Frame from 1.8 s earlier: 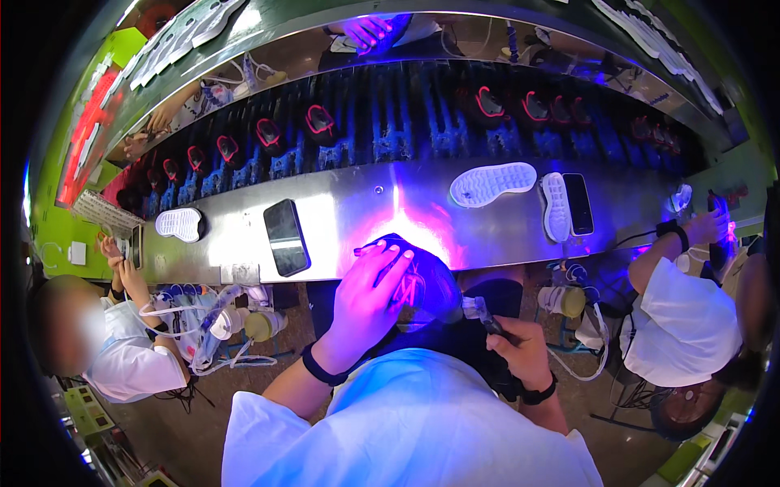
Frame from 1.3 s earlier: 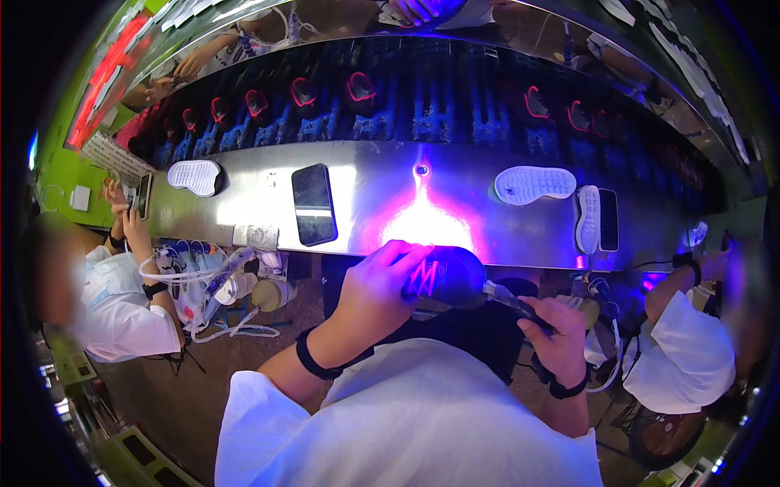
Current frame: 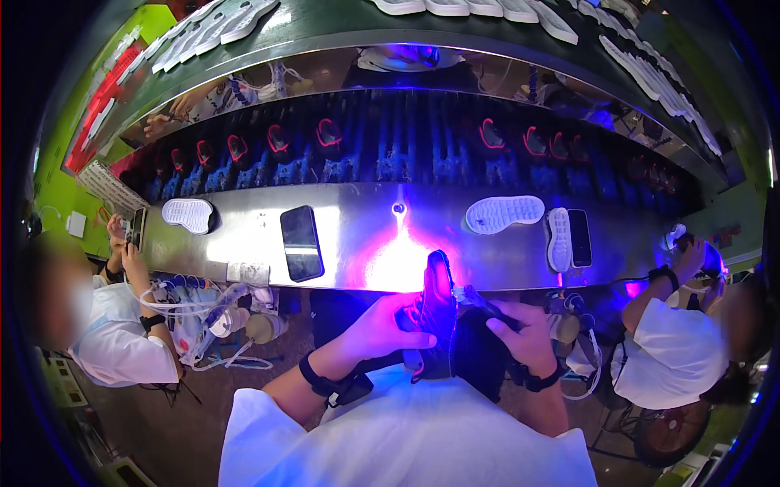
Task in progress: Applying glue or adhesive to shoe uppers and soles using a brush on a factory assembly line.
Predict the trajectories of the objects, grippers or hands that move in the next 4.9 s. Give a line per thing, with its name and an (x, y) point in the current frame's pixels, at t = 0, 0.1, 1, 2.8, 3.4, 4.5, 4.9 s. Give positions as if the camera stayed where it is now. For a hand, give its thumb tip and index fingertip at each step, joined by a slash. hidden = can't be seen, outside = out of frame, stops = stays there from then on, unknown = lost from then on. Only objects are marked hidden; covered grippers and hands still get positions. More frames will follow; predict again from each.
black-handled glue brush: (487, 308) (484, 310) (499, 319) (495, 297) (511, 300) (505, 300) (487, 301)
black shoe upper with red trim: (434, 317) (430, 315) (442, 288) (431, 296) (447, 302) (453, 306) (433, 240)
left hand: (434, 346)/(440, 309) (433, 338)/(440, 309) (448, 304)/(430, 268) (410, 283)/(433, 296) (424, 289)/(443, 301) (428, 290)/(461, 307) (432, 247)/(419, 204)
right hand: (488, 323)/(486, 303) (484, 326)/(484, 306) (504, 334)/(500, 317) (513, 316)/(510, 289) (527, 317)/(527, 292) (504, 312)/(504, 291) (489, 312)/(490, 289)

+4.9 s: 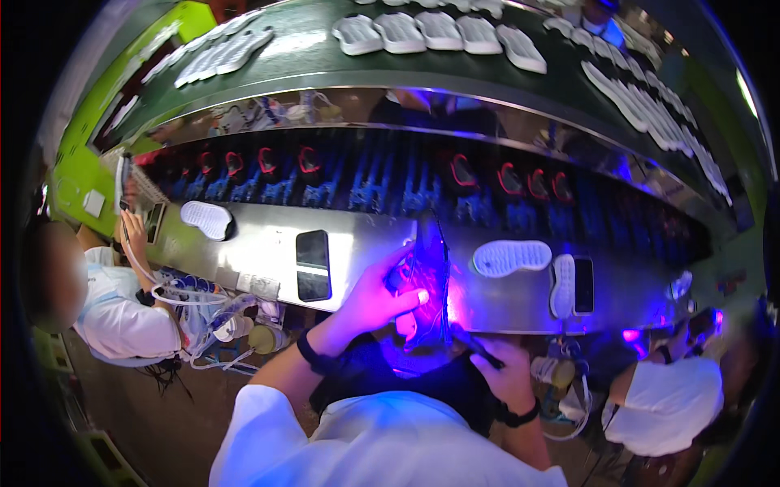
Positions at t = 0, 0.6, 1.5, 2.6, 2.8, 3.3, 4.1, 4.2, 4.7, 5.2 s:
black-handled glue brush: (475, 346) (534, 321) (522, 306) (534, 327) (523, 338) (504, 334) (517, 356) (514, 353) (500, 367) (508, 356)
black shoe upper with red trim: (424, 286) (370, 168) (412, 179) stops
black shoe upper with red trim: (462, 170) (462, 170) hidden (468, 290) (490, 359) (487, 373) (508, 339) (506, 339) (474, 334) (464, 338)
left hand: (423, 292)/(416, 246) (378, 156)/(366, 156) (440, 193)/(442, 155) (449, 300)/(440, 266) (459, 345)/(466, 307) (447, 360)/(466, 358) (457, 339)/(479, 328) (456, 338)/(478, 325) (440, 332)/(457, 307) (432, 346)/(449, 317)
right hand: (476, 357)/(479, 335) (522, 344)/(532, 328) (515, 329)/(525, 309) (528, 341)/(533, 325) (521, 354)/(528, 335) (502, 353)/(505, 335) (518, 369)/(519, 355) (516, 366)/(517, 352) (498, 383)/(498, 370) (509, 370)/(513, 351)

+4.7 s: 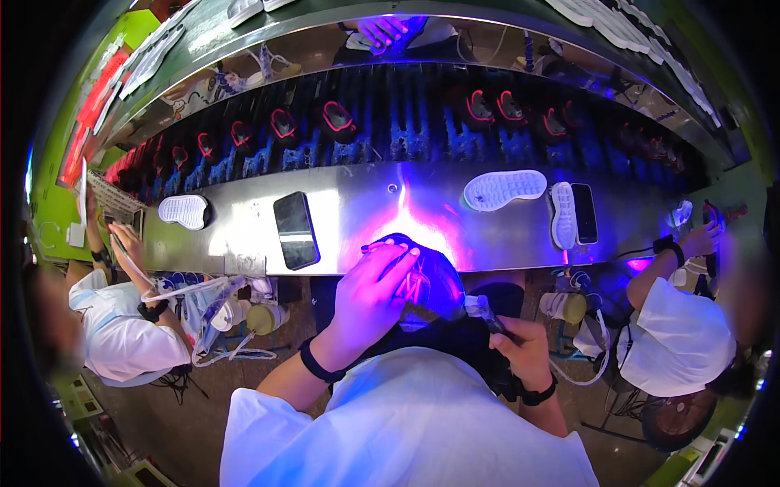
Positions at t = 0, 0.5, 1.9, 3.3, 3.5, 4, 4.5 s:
black-handled glue brush: (489, 319) (495, 305) (501, 288) (516, 312) (508, 305) (496, 294) (508, 288)
black shoe upper with red trim: (423, 280) (422, 291) (437, 303) (441, 261) (422, 267) (405, 267) (425, 267)
left hand: (405, 286)/(417, 252) (400, 304)/(412, 266) (435, 318)/(443, 297) (444, 268)/(434, 245) (420, 262)/(420, 257) (405, 273)/(389, 245) (409, 254)/(418, 258)
right hand: (489, 339)/(487, 323) (499, 322)/(500, 298) (496, 308)/(497, 288) (520, 329)/(518, 308) (512, 323)/(510, 302) (510, 308)/(507, 279) (518, 308)/(517, 282)

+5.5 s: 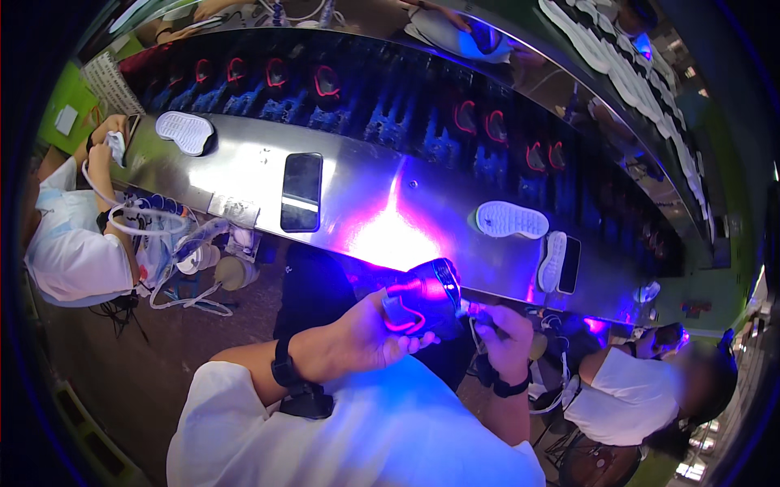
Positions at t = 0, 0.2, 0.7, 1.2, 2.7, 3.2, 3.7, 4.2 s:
black-handled glue brush: (481, 315) (487, 294) (500, 287) (519, 281) (529, 291) (514, 290) (513, 310) (502, 320)
black shoe upper with red trim: (423, 300) (434, 296) (400, 136) (372, 100) (456, 120) stops
black shoe upper with red trim: (466, 117) (466, 117) (466, 117) (466, 117) (475, 176) (492, 325) (500, 321) (480, 294)
left hand: (408, 280)/(444, 303) (412, 278)/(440, 284) (411, 125)/(394, 108) (374, 98)/(362, 102) (482, 198)/(473, 173) (457, 321)/(481, 315) (463, 325)/(489, 321) (447, 296)/(479, 284)
right hand: (474, 328)/(478, 306) (482, 310)/(488, 288) (487, 308)/(491, 290) (504, 301)/(511, 288) (522, 303)/(525, 288) (510, 306)/(519, 284) (509, 324)/(510, 305) (498, 334)/(499, 316)

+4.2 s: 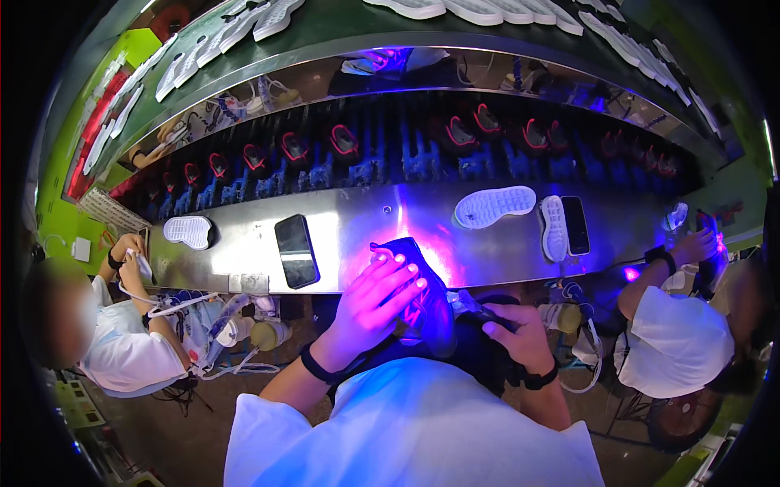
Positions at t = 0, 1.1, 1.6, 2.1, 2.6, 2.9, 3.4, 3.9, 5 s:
black-handled glue brush: (483, 313) (486, 299) (483, 276) (479, 311) (495, 307) (511, 305) (503, 307) (504, 299) (501, 289)
black shoe upper with red trim: (420, 295) (417, 300) (432, 299) (425, 302) (444, 271) (450, 263) (434, 266) (431, 273) (444, 291)
left hand: (405, 306)/(423, 285) (405, 328)/(415, 287) (431, 335)/(441, 291) (428, 320)/(434, 300) (436, 285)/(434, 270) (446, 277)/(439, 263) (433, 276)/(428, 263) (421, 264)/(428, 272) (423, 288)/(463, 309)
right hand: (482, 329)/(480, 309) (490, 314)/(486, 292) (485, 295)/(481, 274) (476, 326)/(475, 305) (498, 321)/(493, 301) (511, 321)/(510, 303) (506, 321)/(504, 299) (510, 316)/(509, 293) (502, 300)/(498, 276)

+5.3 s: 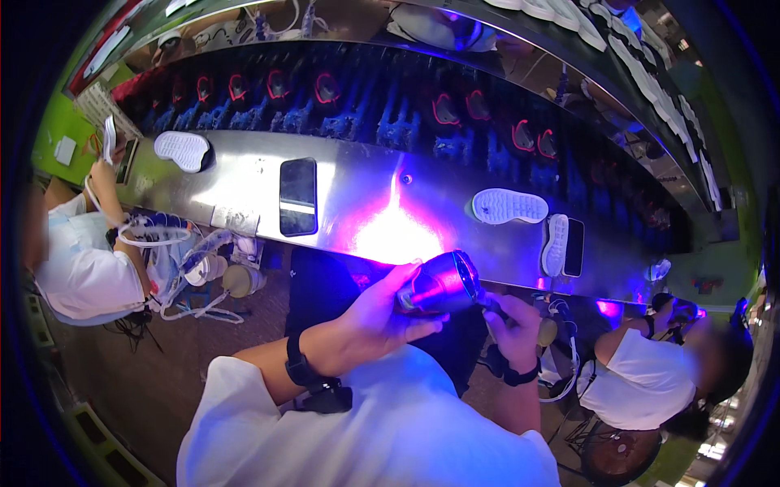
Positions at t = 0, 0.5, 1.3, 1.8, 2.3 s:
black-handled glue brush: (495, 307) (506, 308) (506, 308) (494, 257) (526, 269)
black shoe upper with red trim: (440, 284) (434, 260) (429, 259) (443, 249) (349, 99)
left hand: (409, 261)/(440, 284) (431, 261)/(427, 230) (424, 252)/(420, 242) (429, 254)/(445, 227) (367, 89)/(350, 85)
right hand: (483, 316)/(487, 294) (513, 330)/(518, 303) (510, 327)/(517, 302) (493, 275)/(501, 250) (519, 289)/(526, 270)

